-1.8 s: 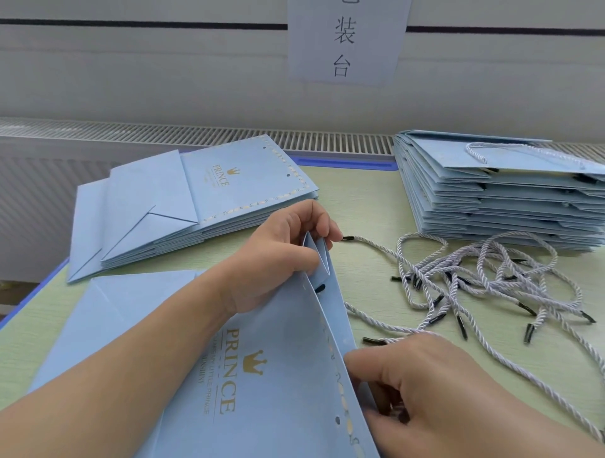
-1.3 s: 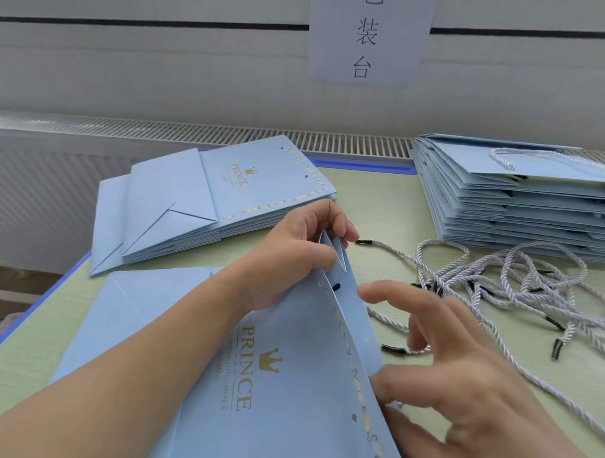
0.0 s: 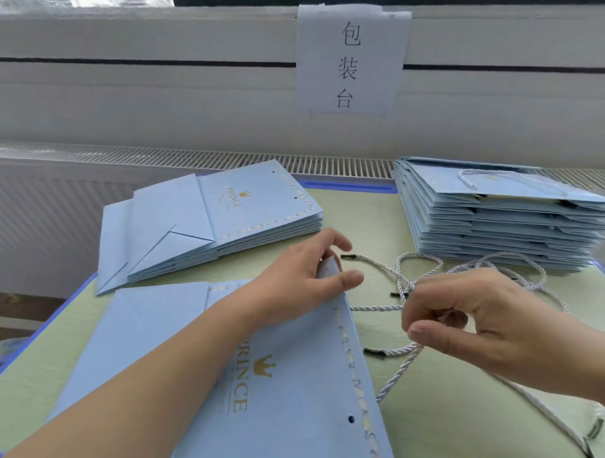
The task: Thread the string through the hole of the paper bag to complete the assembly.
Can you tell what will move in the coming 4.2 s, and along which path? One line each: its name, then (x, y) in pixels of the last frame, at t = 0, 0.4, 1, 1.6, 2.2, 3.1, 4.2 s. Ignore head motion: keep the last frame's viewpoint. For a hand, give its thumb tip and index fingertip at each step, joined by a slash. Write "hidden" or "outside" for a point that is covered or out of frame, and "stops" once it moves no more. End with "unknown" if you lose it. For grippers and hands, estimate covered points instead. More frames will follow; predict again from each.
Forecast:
light blue PRINCE paper bag: (232, 373) (192, 324) (254, 457) (243, 395) (241, 385) (239, 371) (239, 358)
white twisted cord with black tips: (425, 326) (410, 365) (376, 451) (336, 400) (312, 382) (291, 353) (291, 359)
white twisted cord with black tips: (402, 278) (402, 278) (402, 278) (402, 278) (410, 299) (423, 282) (419, 289)
left hand: (367, 272)/(355, 250) (374, 119)/(346, 77) (396, 384)/(380, 314) (403, 315)/(356, 307) (385, 292)/(385, 297) (345, 267)/(348, 270) (371, 297)/(352, 264)
right hand: (397, 329)/(411, 338) (368, 333)/(343, 303) (387, 380)/(368, 379) (429, 362)/(376, 349) (349, 242)/(346, 245) (337, 306)/(339, 314) (328, 314)/(313, 296)

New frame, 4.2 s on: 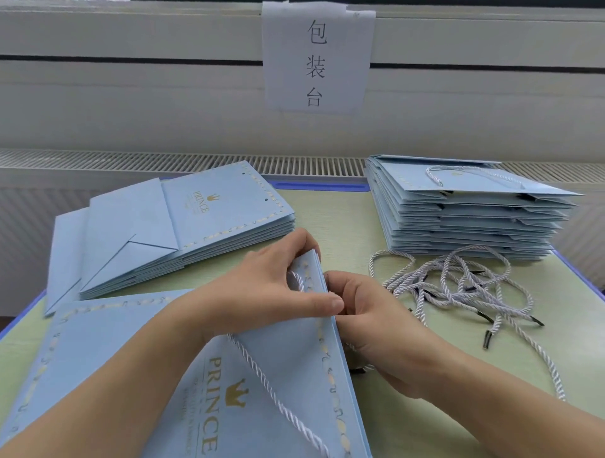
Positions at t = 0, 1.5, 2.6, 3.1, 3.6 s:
white twisted cord with black tips: (260, 373) (241, 366) stops
white twisted cord with black tips: (392, 288) (390, 288) (371, 299) (438, 225) (458, 185)
left hand: (340, 302)/(323, 268) (280, 292)/(306, 265) (284, 288)/(307, 260) (283, 289)/(306, 260) (281, 287)/(302, 258)
right hand: (300, 320)/(283, 303) (296, 310)/(293, 316) (353, 293)/(346, 301) (446, 207)/(418, 206) (505, 196)/(460, 184)

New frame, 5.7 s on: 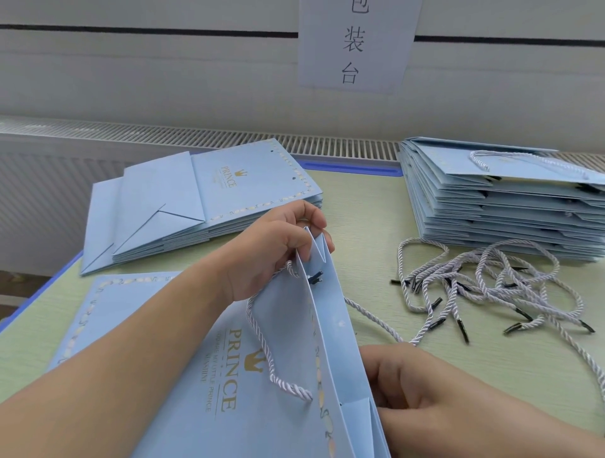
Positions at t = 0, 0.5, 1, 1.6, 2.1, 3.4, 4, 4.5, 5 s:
light blue PRINCE paper bag: (222, 359) (223, 357) (222, 355) (225, 357) (219, 356) (227, 362) (209, 364) hidden hidden
white twisted cord with black tips: (262, 340) (260, 337) (261, 337) (266, 345) (264, 338) (268, 340) (270, 340) hidden outside
white twisted cord with black tips: (388, 329) (376, 327) (367, 317) (392, 328) (379, 309) (429, 311) (426, 324) (466, 255) (525, 151)
left hand: (299, 261)/(324, 233) (298, 260)/(323, 230) (302, 262)/(327, 233) (309, 267)/(330, 239) (308, 260)/(328, 235) (307, 262)/(330, 238) (353, 227)/(355, 218) unknown
right hand: (279, 421)/(247, 409) (330, 409)/(321, 403) (322, 422)/(306, 387) (338, 392)/(312, 403) (340, 396)/(322, 370) (411, 306)/(443, 328) (372, 243)/(355, 195) unknown

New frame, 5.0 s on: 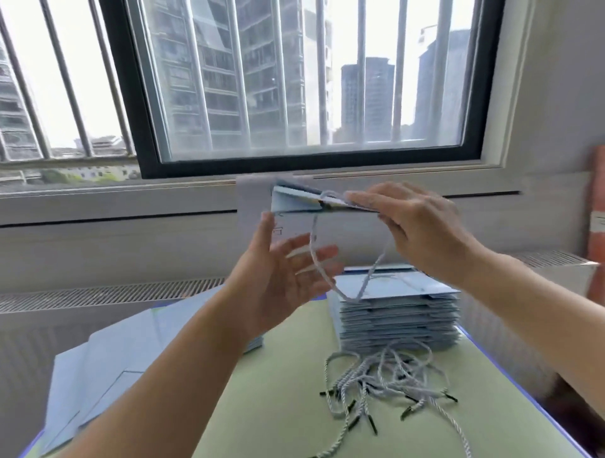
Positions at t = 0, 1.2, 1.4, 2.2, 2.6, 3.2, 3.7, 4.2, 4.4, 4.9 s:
light blue PRINCE paper bag: (326, 200) (381, 276) (380, 275) (379, 278) (388, 277) stops
light blue PRINCE paper bag: (165, 340) (165, 340) (165, 340) (165, 340) (170, 337) (191, 354) outside outside outside outside
white twisted cord with black tips: (333, 195) (378, 285) (389, 276) stops
white twisted cord with black tips: (357, 411) (357, 411) (357, 411) (357, 411) (357, 411) (357, 411) (357, 411) (357, 411) (351, 417) (361, 386)
left hand: (273, 213)/(323, 240) (348, 270)/(325, 246) (375, 272)/(361, 265) (376, 281)/(359, 267) (253, 351)/(222, 310) (259, 352)/(248, 344) (302, 338)/(286, 323) (313, 395)/(282, 391) (304, 396)/(282, 394) (272, 403)/(271, 394)
right hand: (381, 212)/(346, 191) (417, 291)/(382, 279) (394, 288)/(376, 263) (380, 281)/(375, 279) (310, 280)/(312, 281) (271, 304)/(256, 342) (292, 457)/(268, 406) (324, 409)/(329, 438) outside/(311, 443) (311, 401)/(298, 410)

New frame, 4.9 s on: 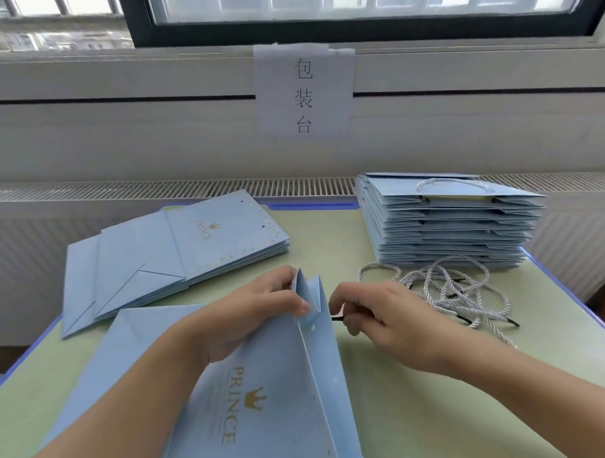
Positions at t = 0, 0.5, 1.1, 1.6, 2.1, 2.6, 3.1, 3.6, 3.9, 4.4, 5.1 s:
white twisted cord with black tips: (402, 302) (403, 294) (401, 289) (397, 294) (411, 295) (378, 308) (400, 286) (451, 219) (449, 210) (373, 297) (355, 310)
left hand: (309, 315)/(303, 304) (309, 312)/(309, 301) (311, 311)/(305, 300) (310, 302)/(309, 301) (313, 306)/(307, 303) (310, 297)/(309, 296) (306, 297)/(301, 297) (304, 297)/(296, 293) (301, 295)/(293, 292) (296, 292)/(290, 290) (280, 280)/(276, 279)
right hand: (349, 314)/(334, 322) (320, 331)/(311, 347) (311, 327)/(307, 313) (312, 332)/(299, 335) (316, 320)/(307, 331) (326, 330)/(300, 306) (381, 288)/(382, 289) (469, 217)/(433, 222) (529, 172)/(495, 159) (361, 315)/(348, 311) (317, 388)/(321, 395)

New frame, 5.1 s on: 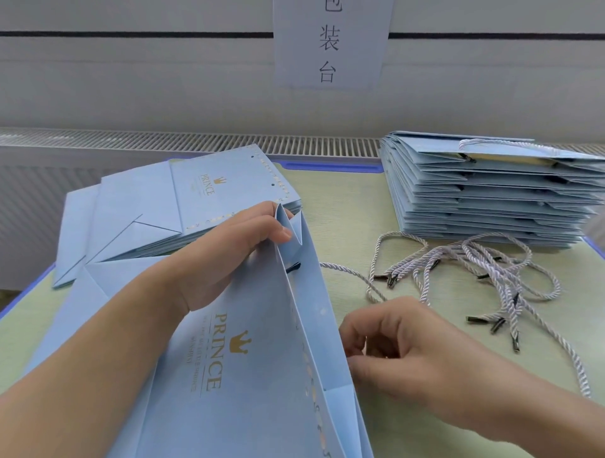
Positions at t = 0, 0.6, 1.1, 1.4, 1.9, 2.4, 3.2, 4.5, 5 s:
light blue PRINCE paper bag: (206, 345) (204, 340) (206, 343) (202, 343) (205, 345) (202, 344) (207, 345) outside (196, 372)
white twisted cord with black tips: (369, 283) (358, 298) (355, 294) (377, 394) (372, 373) (357, 294) (399, 313) hidden hidden
left hand: (289, 241)/(284, 242) (279, 238)/(294, 227) (299, 248)/(300, 240) (299, 249)/(301, 241) (304, 257)/(304, 244) (301, 248)/(298, 242) (296, 255)/(297, 244) (496, 374)/(429, 398) (400, 305)/(347, 291)
right hand: (325, 367)/(329, 375) (313, 374)/(305, 382) (324, 393)/(300, 356) (337, 397)/(308, 323) (304, 382)/(306, 391) (313, 365)/(319, 370) (379, 308)/(415, 321) (368, 320)/(314, 375) (319, 392)/(299, 417)

